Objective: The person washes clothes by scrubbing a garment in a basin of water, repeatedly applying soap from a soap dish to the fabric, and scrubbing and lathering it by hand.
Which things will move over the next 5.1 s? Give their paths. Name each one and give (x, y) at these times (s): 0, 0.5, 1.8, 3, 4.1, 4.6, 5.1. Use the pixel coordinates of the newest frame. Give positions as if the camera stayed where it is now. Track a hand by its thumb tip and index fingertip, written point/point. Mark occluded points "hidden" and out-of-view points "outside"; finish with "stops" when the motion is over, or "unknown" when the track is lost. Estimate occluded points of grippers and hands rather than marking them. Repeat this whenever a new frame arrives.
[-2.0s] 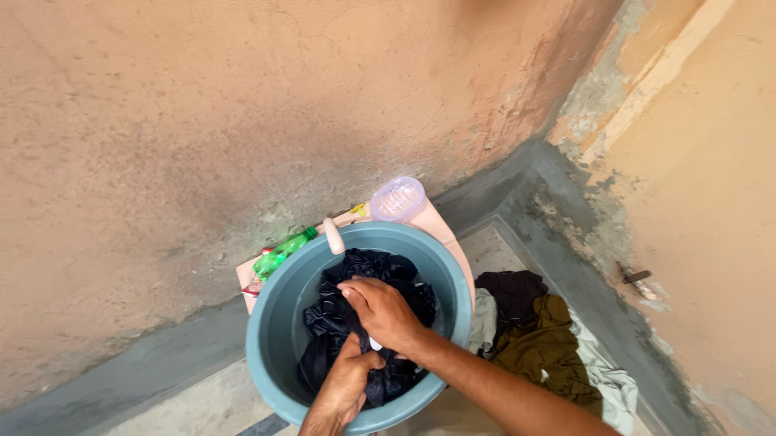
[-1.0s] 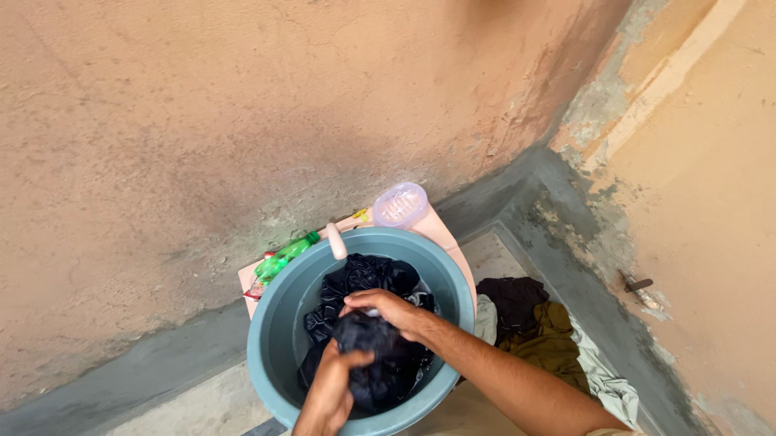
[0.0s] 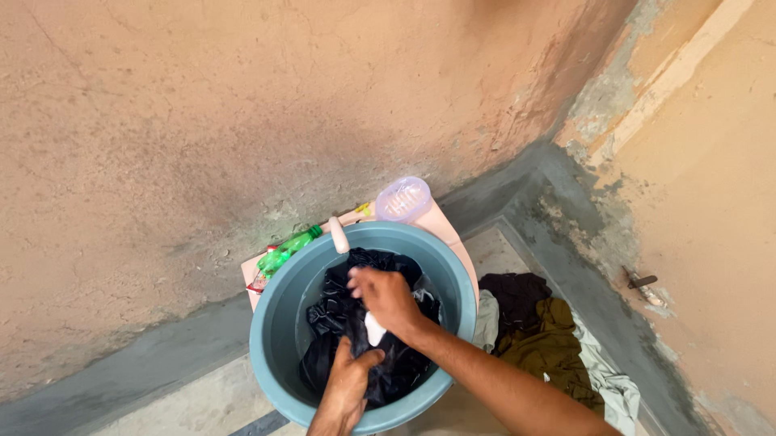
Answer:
white soap bar: (375, 328) hidden hidden hidden (388, 213) stops
left hand: (382, 353)/(373, 329) (382, 356)/(386, 329) (343, 321)/(345, 307) (338, 332)/(340, 310) (331, 322)/(332, 327) (352, 293)/(370, 291) (306, 275)/(330, 268)
right hand: (353, 286)/(350, 292) (356, 297)/(347, 299) (348, 321)/(340, 307) (410, 193)/(400, 201) (382, 239)/(385, 264) (338, 260)/(347, 283) (367, 247)/(358, 256)

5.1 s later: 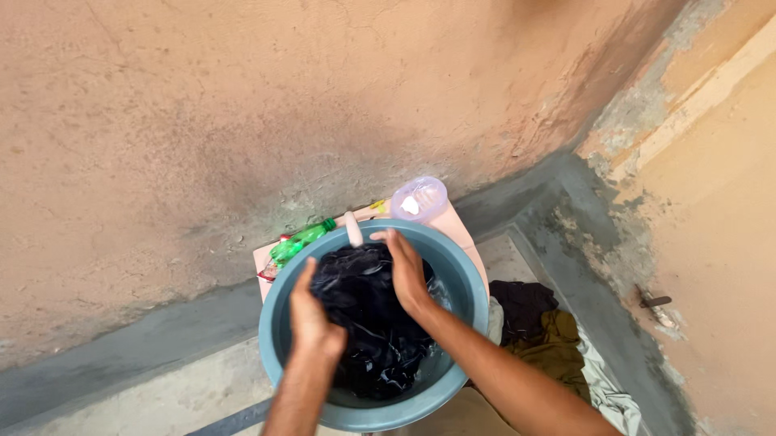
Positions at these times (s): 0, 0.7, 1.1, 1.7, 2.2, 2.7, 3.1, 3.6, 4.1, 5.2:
left hand: (322, 262)/(346, 257) (311, 263)/(325, 280) (332, 258)/(348, 288) (352, 282)/(370, 279) (346, 263)/(360, 280) (345, 266)/(358, 261) (347, 267)/(365, 273) (346, 293)/(351, 285) (338, 276)/(353, 290) (343, 270)/(343, 269)
right hand: (382, 239)/(372, 248) (355, 256)/(351, 273) (350, 264)/(365, 297) (358, 236)/(370, 259) (346, 255)/(346, 276) (341, 272)/(346, 284) (323, 290)/(341, 297) (383, 220)/(381, 244) (339, 258)/(347, 276) (362, 240)/(370, 260)

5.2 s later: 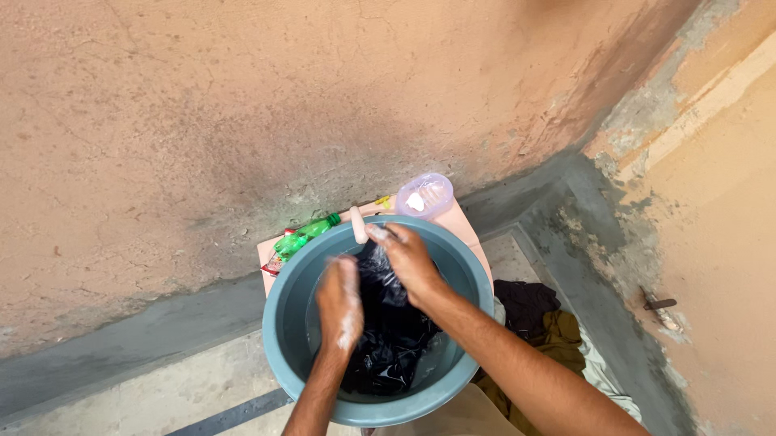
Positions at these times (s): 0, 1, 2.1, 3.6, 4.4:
dark navy garment: (386, 317) (384, 315) (377, 312) (375, 311) (373, 288)
left hand: (348, 265)/(347, 264) (356, 266)/(361, 260) (373, 352)/(362, 309) (335, 316)/(341, 291) (293, 260)/(283, 243)
right hand: (366, 235)/(374, 255) (369, 236)/(371, 253) (407, 346)/(377, 300) (379, 266)/(377, 262) (415, 264)/(401, 239)

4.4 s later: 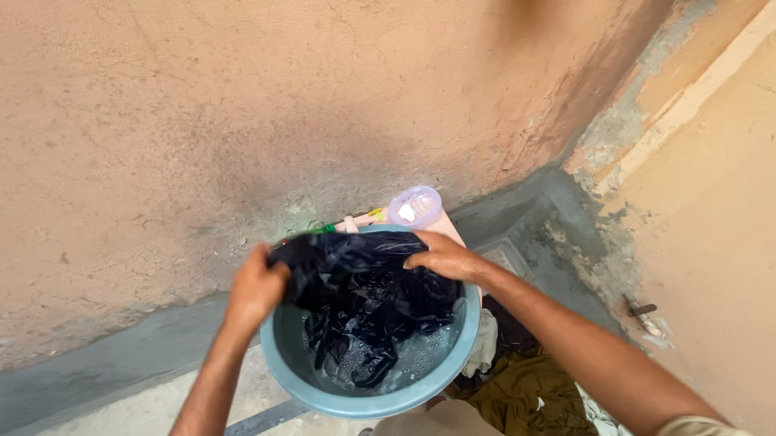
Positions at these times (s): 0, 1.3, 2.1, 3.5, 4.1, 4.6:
dark navy garment: (364, 291) (348, 282) (357, 294) (376, 301) (371, 292) (369, 294)
left hand: (287, 263)/(278, 247) (281, 263)/(268, 243) (372, 281)/(378, 287) (362, 300)/(371, 297) (374, 307)/(366, 296) (375, 306)/(370, 303)
right hand: (403, 266)/(391, 244) (426, 226)/(407, 221) (377, 264)/(367, 220) (414, 232)/(412, 229) (406, 221)/(398, 211) (403, 219)/(397, 205)

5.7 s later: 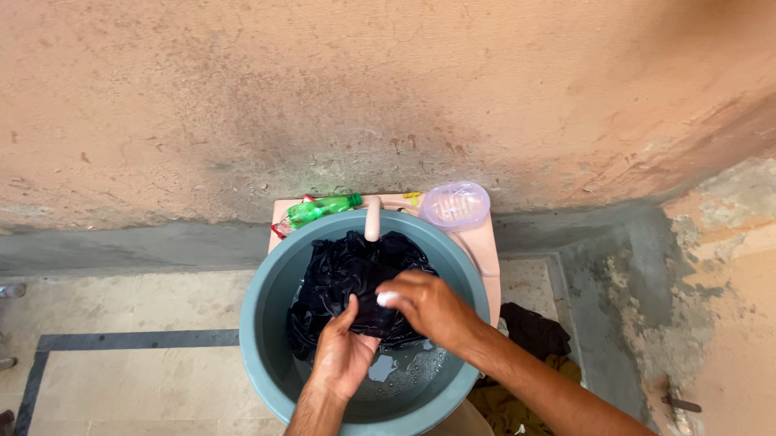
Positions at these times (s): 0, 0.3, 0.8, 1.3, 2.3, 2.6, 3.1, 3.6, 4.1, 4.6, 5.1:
dark navy garment: (358, 288) (361, 291) (362, 294) (362, 303) (368, 304) (366, 299) (358, 298) (356, 304) (365, 304) (359, 324) (355, 320)
white soap bar: (387, 298) (404, 269) (402, 272) (413, 270) hidden hidden (381, 316) (375, 288) (356, 300) (334, 315) (344, 304)
left hand: (351, 294)/(370, 288) (342, 303)/(365, 291) (324, 311)/(356, 296) (368, 333)/(371, 321) (303, 325)/(378, 306) (308, 326)/(378, 311) (390, 337)/(384, 353) (337, 339)/(345, 335) (358, 386)/(328, 327) (354, 387)/(348, 330) (326, 395)/(341, 331)
right hand: (389, 307)/(379, 296) (398, 277)/(395, 261) (396, 274)/(393, 259) (406, 272)/(401, 258) (345, 336)/(328, 302) (339, 339)/(346, 336) (373, 314)/(360, 318) (364, 285)/(352, 278) (322, 351)/(295, 347) (326, 324)/(305, 319) (302, 332)/(284, 306)

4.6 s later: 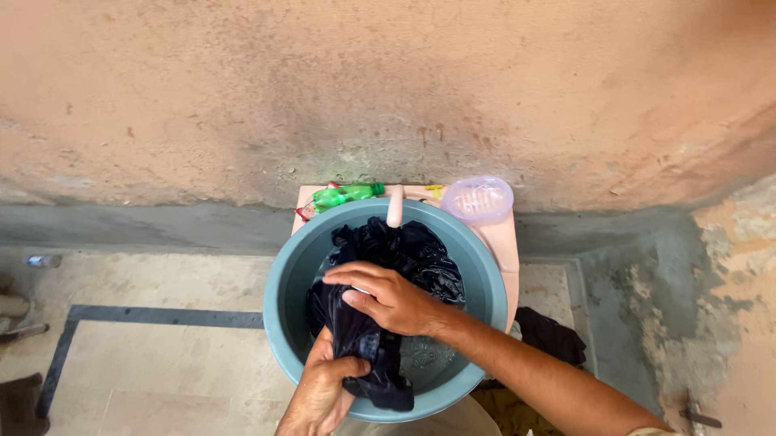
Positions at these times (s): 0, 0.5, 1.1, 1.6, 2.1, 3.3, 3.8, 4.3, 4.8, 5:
dark navy garment: (376, 309) (371, 306) (361, 301) (369, 300) (371, 304) (366, 298) (367, 290) (360, 289) stops
white soap bar: (360, 289) (367, 283) (374, 277) hidden hidden (474, 214) stops
left hand: (367, 370)/(364, 316) (340, 375)/(357, 317) (317, 293)/(338, 289) (337, 335)/(351, 303) (336, 360)/(359, 316) (342, 292)/(356, 303) (337, 250)/(364, 246) (369, 257)/(389, 267) (334, 262)/(348, 250) (342, 242)/(349, 251)
right hand: (346, 305)/(326, 298) (323, 310)/(307, 284) (388, 240)/(369, 251) (313, 308)/(306, 291) (351, 263)/(345, 272) (382, 238)/(389, 247) (345, 244)/(349, 266) (400, 218)/(399, 242) (379, 239)/(381, 226) (382, 228)/(378, 238)

